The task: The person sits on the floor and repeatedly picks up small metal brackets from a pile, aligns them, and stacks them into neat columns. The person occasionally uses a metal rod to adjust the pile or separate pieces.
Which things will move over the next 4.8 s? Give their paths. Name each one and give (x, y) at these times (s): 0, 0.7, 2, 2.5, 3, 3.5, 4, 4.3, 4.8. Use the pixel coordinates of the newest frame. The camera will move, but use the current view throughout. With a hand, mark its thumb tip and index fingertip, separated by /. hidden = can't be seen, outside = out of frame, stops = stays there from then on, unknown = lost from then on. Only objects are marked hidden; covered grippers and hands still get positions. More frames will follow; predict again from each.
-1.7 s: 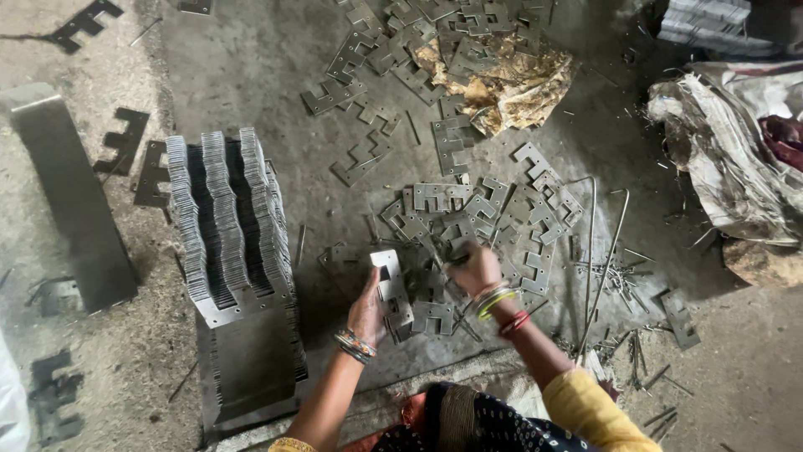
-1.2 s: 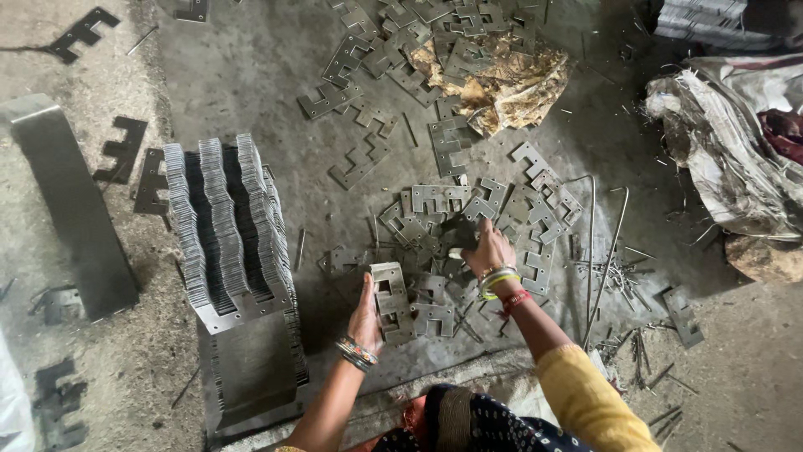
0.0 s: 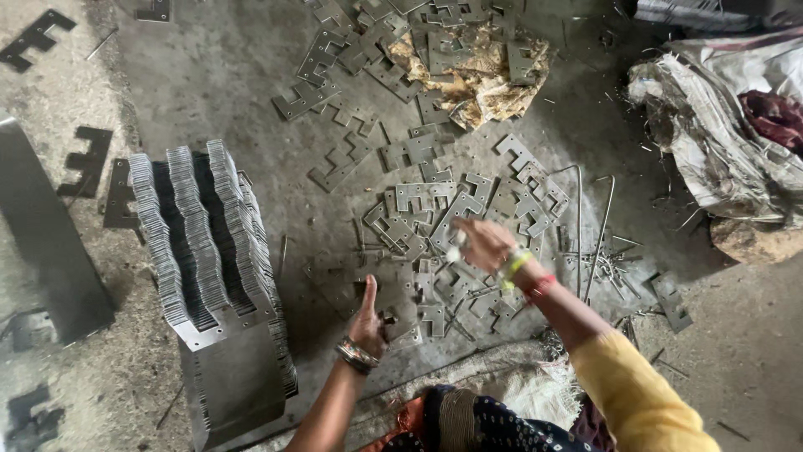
small stack of E-shaped metal plates: (395, 304) (385, 303) (380, 307) (379, 309) (389, 307) (394, 311) (386, 312) (384, 313) (394, 305)
E-shaped metal plate: hidden hidden hidden (517, 196) (451, 270) hidden hidden hidden hidden
left hand: (367, 280)/(387, 284) (351, 287)/(358, 297) (349, 287)/(362, 282) (349, 290)/(358, 287) (376, 289)/(373, 289) (361, 280)/(367, 288) (349, 293)/(358, 290) (351, 288)/(394, 295) (372, 284)/(380, 279)
right hand: (472, 249)/(447, 222) (437, 226)/(422, 199) (495, 212)/(527, 189) (507, 213)/(524, 203) (470, 266)/(463, 251) (438, 299)/(426, 291) (528, 208)/(523, 184) (542, 204)/(547, 192) (511, 213)/(533, 190)

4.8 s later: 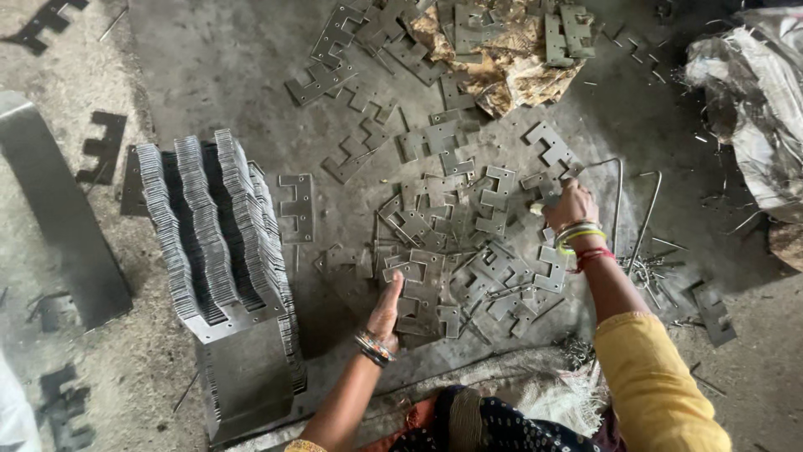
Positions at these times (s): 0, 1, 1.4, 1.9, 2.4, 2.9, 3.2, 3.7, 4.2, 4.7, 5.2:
small stack of E-shaped metal plates: (415, 301) (406, 300) (400, 303) (398, 312) (407, 315) (407, 318) (410, 321) (410, 321) (395, 323) (390, 319) (384, 327)
E-shaped metal plate: hidden hidden hidden (553, 255) (553, 255) (553, 255) (496, 241) hidden hidden hidden hidden
left hand: (393, 280)/(401, 273) (385, 282)/(406, 277) (370, 286)/(388, 283) (353, 293)/(372, 286) (372, 298)/(392, 297) (384, 304)/(388, 298) (389, 302)/(404, 300) (384, 308)/(393, 300) (368, 305)/(394, 298) (358, 306)/(363, 295) (364, 318)/(386, 311)
right hand: (542, 209)/(567, 185) (484, 232)/(484, 210) (495, 215)/(509, 194) (483, 279)/(477, 261) (496, 257)/(487, 236) (500, 253)/(518, 225) (501, 255)/(502, 238) (547, 249)/(576, 233) (492, 284)/(499, 263) (494, 305)/(500, 265) (426, 330)/(418, 324)

